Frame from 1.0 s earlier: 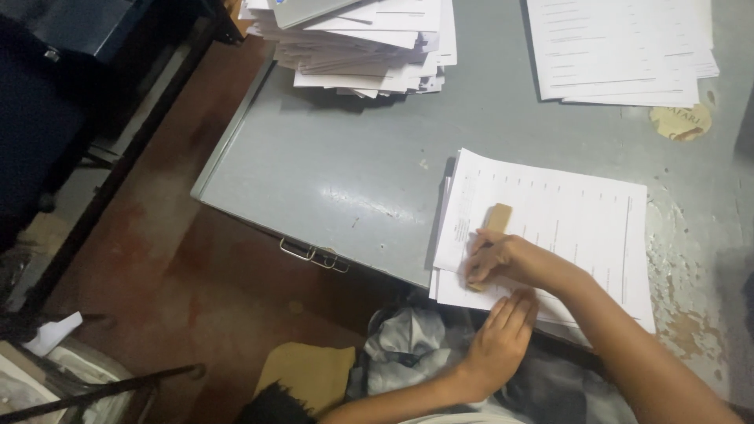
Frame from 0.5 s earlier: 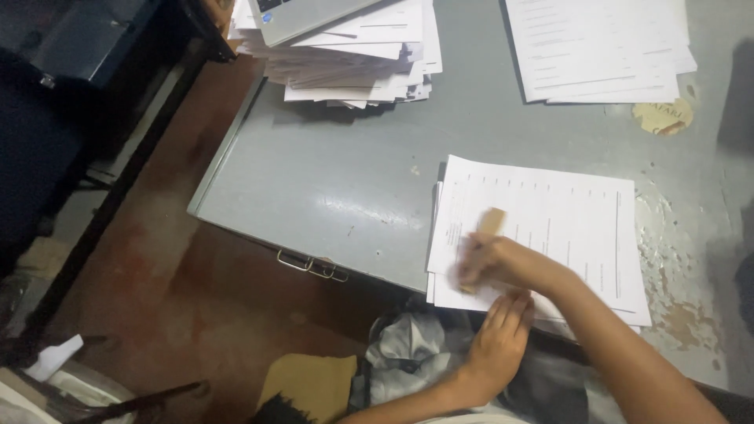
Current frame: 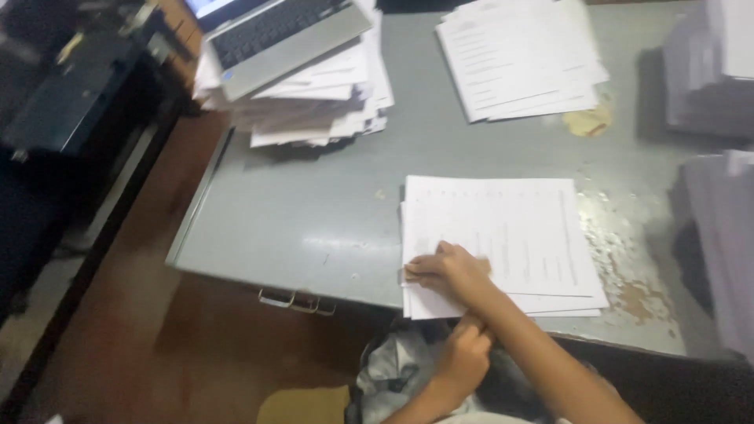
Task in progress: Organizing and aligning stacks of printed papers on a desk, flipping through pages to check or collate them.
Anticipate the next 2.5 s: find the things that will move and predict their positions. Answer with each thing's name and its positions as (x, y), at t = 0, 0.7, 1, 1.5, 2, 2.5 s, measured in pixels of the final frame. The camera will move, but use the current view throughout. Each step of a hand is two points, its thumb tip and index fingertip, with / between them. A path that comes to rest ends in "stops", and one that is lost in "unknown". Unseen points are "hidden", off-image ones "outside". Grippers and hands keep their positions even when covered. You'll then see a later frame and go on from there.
wooden folding stick: (448, 270) (629, 288) (687, 280) (677, 272) stops
thin stack of printed sheets: (500, 246) (500, 246) (498, 252) (491, 285) (485, 325) (519, 262)
left hand: (484, 338)/(496, 327) (454, 298)/(449, 273) (429, 278)/(424, 260) (392, 306)/(387, 299) (408, 348)/(411, 334) (409, 292)/(403, 278)
right hand: (413, 279)/(407, 270) (598, 268)/(613, 251) (633, 256)/(646, 233) (572, 319)/(593, 288) (602, 354)/(594, 383) (593, 321)/(598, 311)

